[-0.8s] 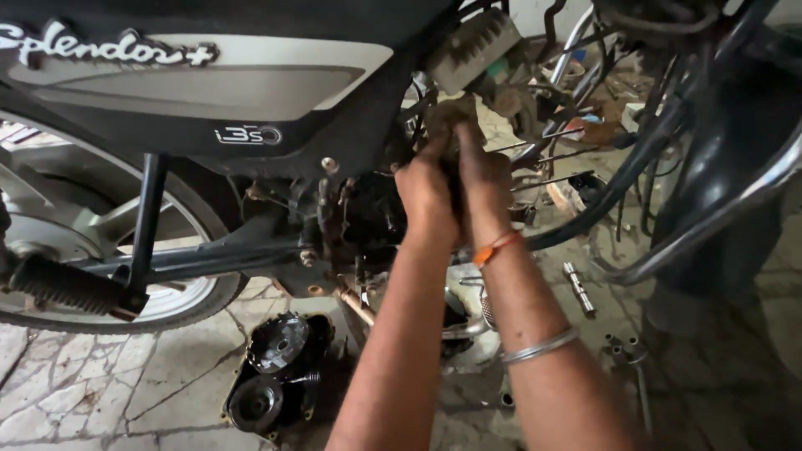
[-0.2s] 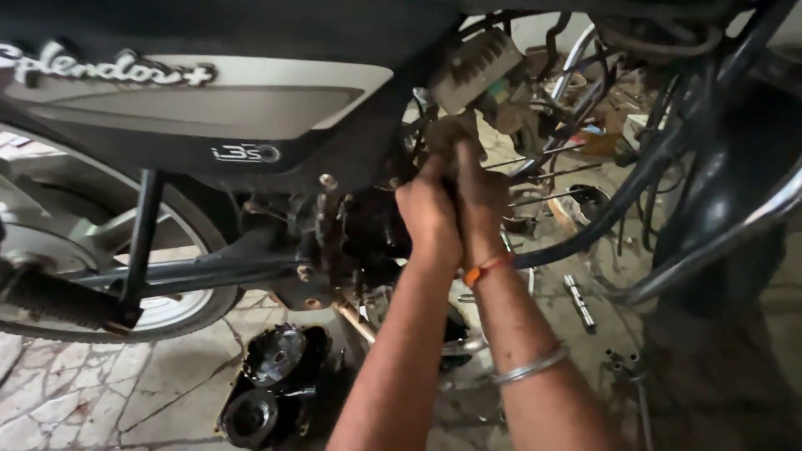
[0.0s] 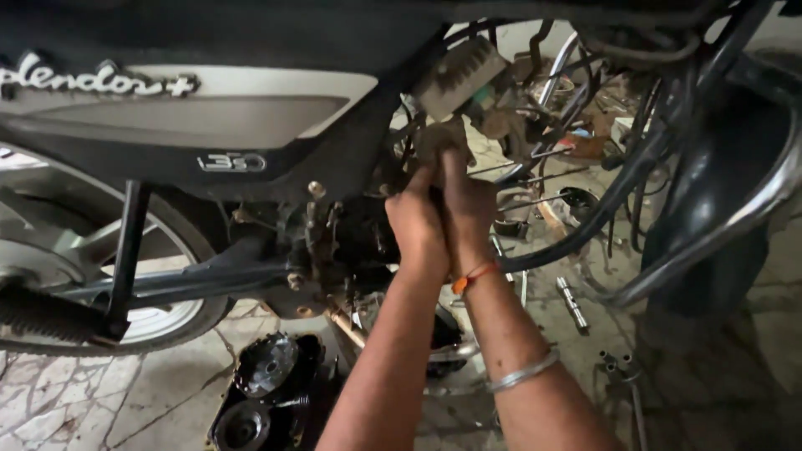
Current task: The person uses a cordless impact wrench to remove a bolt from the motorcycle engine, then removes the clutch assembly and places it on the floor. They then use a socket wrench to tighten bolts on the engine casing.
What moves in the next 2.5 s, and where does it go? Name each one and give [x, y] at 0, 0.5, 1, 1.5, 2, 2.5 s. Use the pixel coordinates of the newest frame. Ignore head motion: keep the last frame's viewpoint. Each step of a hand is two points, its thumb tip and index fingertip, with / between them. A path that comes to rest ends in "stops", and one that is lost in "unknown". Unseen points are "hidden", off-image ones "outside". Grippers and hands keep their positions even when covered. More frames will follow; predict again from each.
grey metal starter motor: [442, 147] [444, 148] [445, 148] [456, 150] [450, 189] [500, 262]
left hand: [429, 162]/[435, 157] [430, 167]/[440, 167] [432, 167]/[442, 171] [448, 141]/[429, 185] [434, 186]/[426, 212] [518, 278]/[506, 279]
right hand: [444, 157]/[448, 175] [454, 150]/[450, 191] [456, 149]/[453, 191] [472, 125]/[462, 135] [453, 190]/[445, 192] [514, 232]/[499, 238]

